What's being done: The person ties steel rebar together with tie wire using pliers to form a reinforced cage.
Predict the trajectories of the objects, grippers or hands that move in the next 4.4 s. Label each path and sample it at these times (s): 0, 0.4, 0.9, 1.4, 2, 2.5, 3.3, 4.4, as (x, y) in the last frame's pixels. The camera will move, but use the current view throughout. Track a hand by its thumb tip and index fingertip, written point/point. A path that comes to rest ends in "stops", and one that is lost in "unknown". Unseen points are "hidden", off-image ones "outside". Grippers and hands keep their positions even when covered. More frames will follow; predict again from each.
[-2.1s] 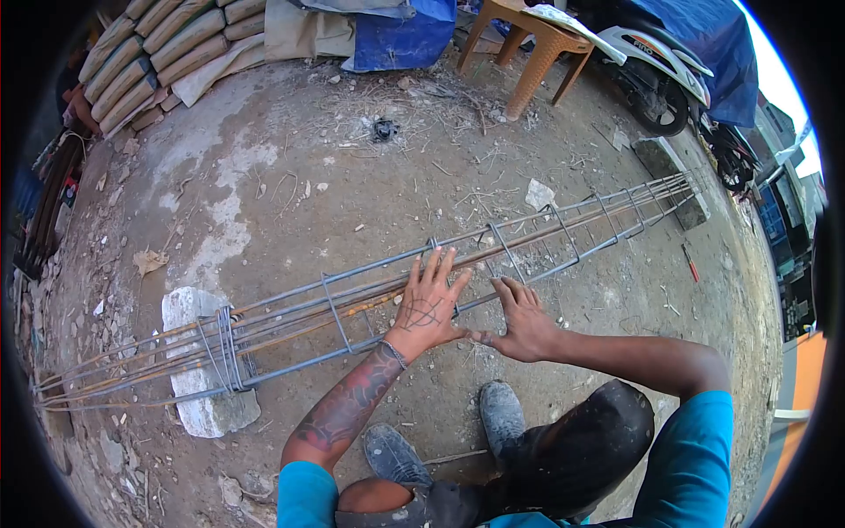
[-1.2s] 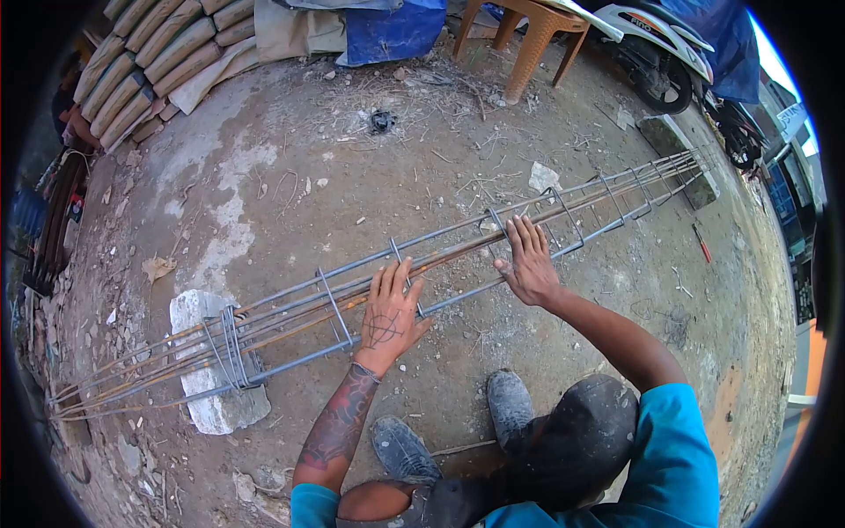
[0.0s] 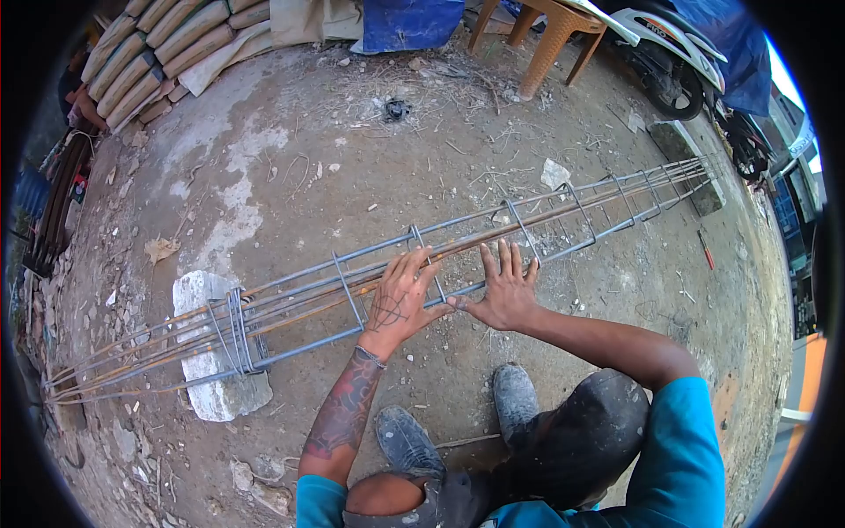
rectangular steel stirrup: (235, 331) (235, 331) (235, 331) (235, 331) (235, 331) (235, 331) (235, 331) (219, 325)
left hand: (449, 308)/(438, 264) (448, 307)/(436, 263) (365, 337)/(345, 283) (349, 343)/(321, 293) (341, 343)/(318, 296) (233, 355)/(219, 359) (243, 348)/(222, 340) (220, 334)/(220, 342)
right hand: (452, 302)/(491, 245) (451, 303)/(490, 247) (365, 358)/(385, 283) (353, 343)/(393, 281) unknown

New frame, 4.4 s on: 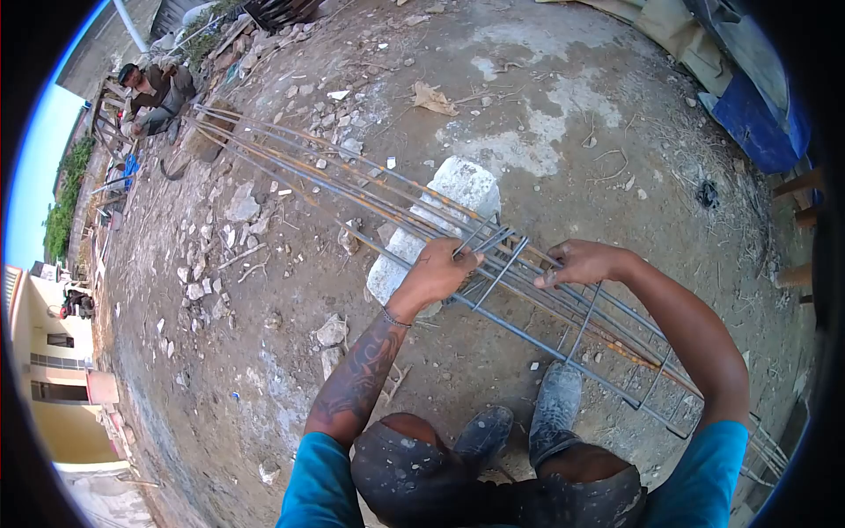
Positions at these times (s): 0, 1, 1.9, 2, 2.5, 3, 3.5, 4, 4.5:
long steel rebar cage: (515, 277) (505, 275) (478, 255) (479, 257) (474, 264) (445, 237) (445, 237) (445, 237) (456, 241)
rectangular steel stirrup: (475, 244) (457, 223) (357, 175) (360, 178) (374, 185) (338, 178) stops
rectangular steel stirrup: (483, 251) (462, 225) (363, 180) (366, 183) (376, 190) (342, 182) stops
rectangular steel stirrup: (488, 255) (473, 234) (369, 185) (372, 188) (389, 208) (395, 200) (410, 210) (403, 217) (403, 217)
left hand: (476, 257)/(464, 258) (458, 238)/(451, 254) (357, 190)/(354, 212) (360, 193)/(356, 214) (364, 199)/(358, 202) (374, 216)/(368, 210) (396, 231)/(389, 234) (355, 238)/(352, 235) (370, 204)/(399, 195)
right hand: (542, 286)/(552, 254) (490, 302)/(492, 347) (495, 299)/(500, 347) (494, 301)/(499, 347) (541, 287)/(543, 294) (495, 258)/(529, 226) (490, 250)/(541, 225) (357, 316)/(400, 304) (352, 268)/(396, 254)

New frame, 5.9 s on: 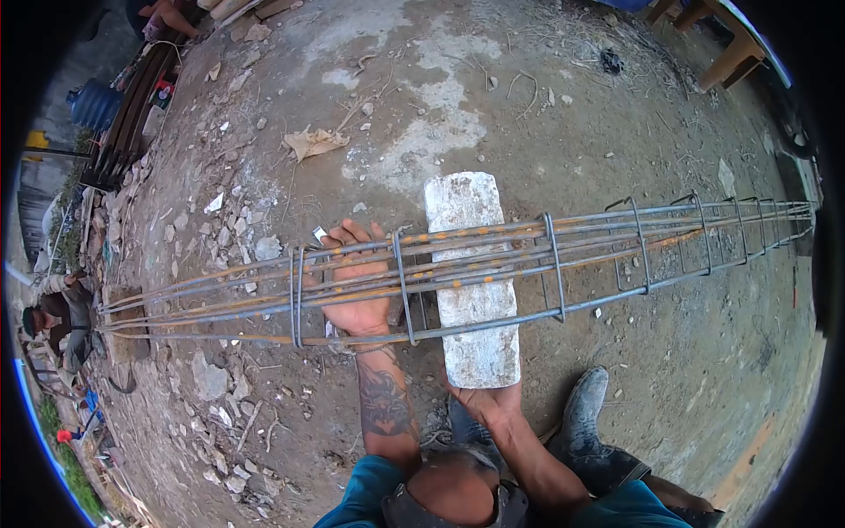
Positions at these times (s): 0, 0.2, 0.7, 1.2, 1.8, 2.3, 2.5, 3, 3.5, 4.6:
rectangular steel stirrup: (292, 297) (292, 297) (292, 297) (292, 297) (292, 297) (297, 296) (300, 293) (287, 299) (262, 306) (208, 314)
rectangular steel stirrup: (404, 286) (404, 286) (404, 286) (415, 279) stops
left hand: (298, 268)/(323, 236) (299, 269)/(323, 239) (355, 337)/(363, 328) (427, 314)/(418, 320) (383, 318)/(372, 315) (297, 326)/(294, 323) (299, 325)/(296, 321) (285, 327)/(285, 329) (264, 321)/(262, 323) (234, 315)/(223, 313)
right hand: (513, 343)/(473, 332) (519, 346)/(482, 334) (508, 384)/(566, 340) (439, 334)/(510, 273) (429, 346)/(502, 282) (312, 388)/(341, 323) (317, 365)/(346, 305) (319, 352)/(352, 303) (322, 350)/(358, 304) (361, 392)/(361, 358)

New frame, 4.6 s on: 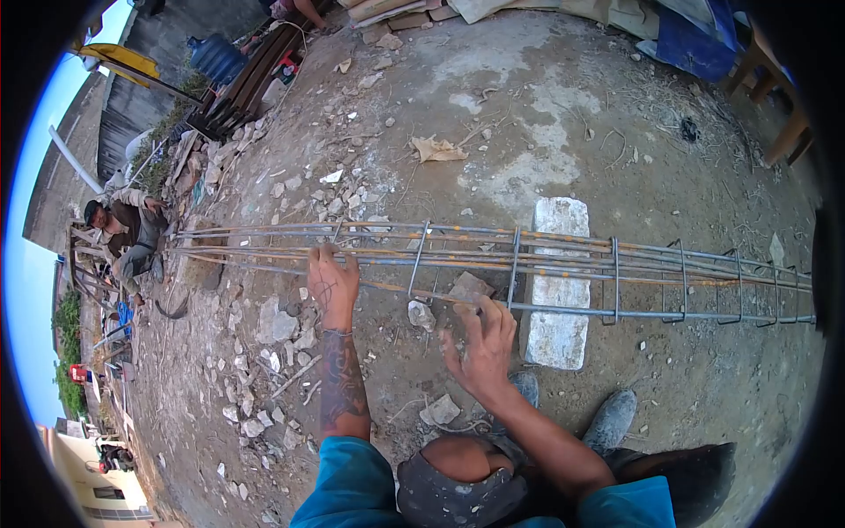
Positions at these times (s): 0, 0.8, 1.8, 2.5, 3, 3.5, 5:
left hand: (352, 256)/(341, 252) (337, 241)/(328, 240) (333, 243)/(330, 243) (414, 255)/(405, 261) (353, 259)/(342, 257) (325, 277)/(320, 273) (504, 381)/(475, 340)
right hand: (449, 334)/(462, 303) (507, 278)/(525, 254) (507, 278)/(525, 255) (507, 278)/(525, 255) (506, 279)/(526, 256) (507, 280)/(526, 257) (467, 485)/(454, 424)

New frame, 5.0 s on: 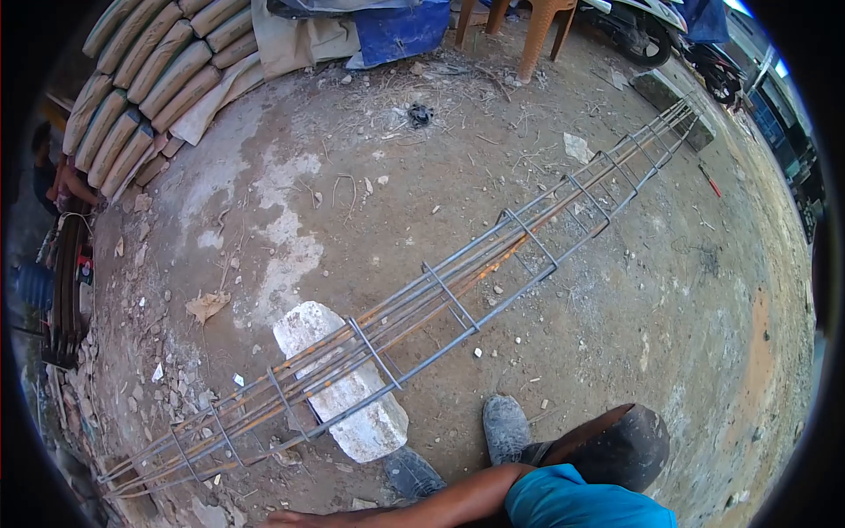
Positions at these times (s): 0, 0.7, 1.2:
left hand: (317, 515)/(293, 485) outside outside

